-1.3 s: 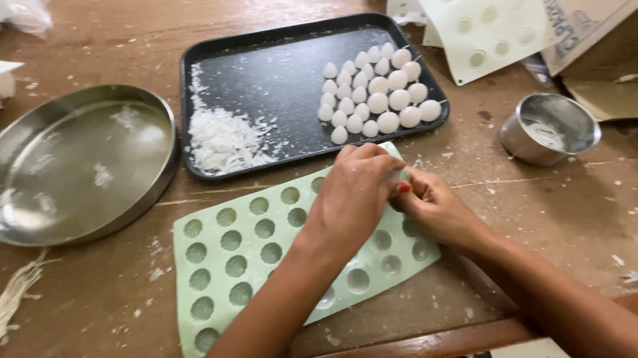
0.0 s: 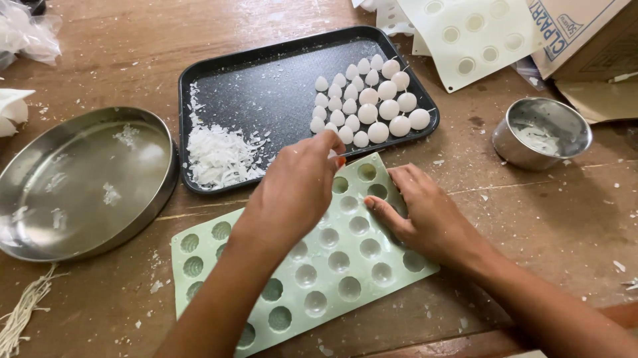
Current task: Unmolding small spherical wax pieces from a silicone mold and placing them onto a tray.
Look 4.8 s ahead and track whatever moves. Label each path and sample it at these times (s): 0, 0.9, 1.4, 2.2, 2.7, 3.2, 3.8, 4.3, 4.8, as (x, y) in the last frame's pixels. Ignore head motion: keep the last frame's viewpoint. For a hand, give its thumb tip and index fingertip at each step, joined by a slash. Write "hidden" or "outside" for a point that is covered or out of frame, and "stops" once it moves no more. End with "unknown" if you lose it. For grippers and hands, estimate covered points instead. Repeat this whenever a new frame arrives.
green silicone mold: (304, 261) (309, 258) (309, 258) (286, 271) (273, 271) (272, 279) (245, 283) stops
small white wax piece: (333, 153) (309, 96) stops
left hand: (333, 159)/(334, 150) (300, 98)/(302, 87) (358, 167)/(344, 148) (327, 199)/(319, 181) (322, 202)/(315, 188) (333, 203)/(310, 198) (335, 204)/(317, 199) (320, 210)/(315, 202) (321, 214)/(320, 199)
right hand: (368, 203)/(384, 177) (369, 207)/(388, 181) (383, 195)/(386, 182) (361, 216)/(357, 202) (341, 214)/(339, 203) (256, 156)/(241, 149) (271, 123)/(271, 128) (263, 76)/(291, 54) (244, 63)/(282, 51)

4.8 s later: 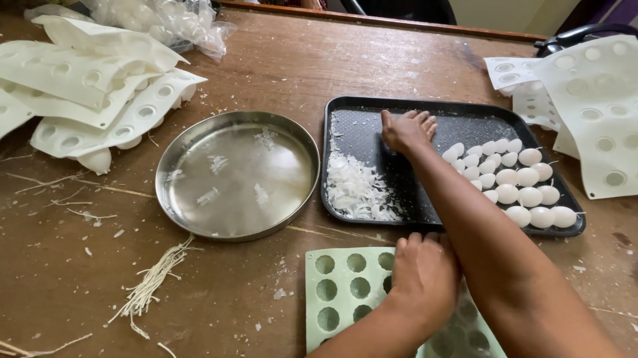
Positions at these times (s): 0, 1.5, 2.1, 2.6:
left hand: (445, 270)/(444, 253) (453, 265)/(447, 253) (459, 269)/(451, 256) (478, 268)/(452, 253)
right hand: (386, 110)/(418, 108) (360, 150)/(354, 128) (363, 143)/(344, 143) (414, 164)/(394, 152)

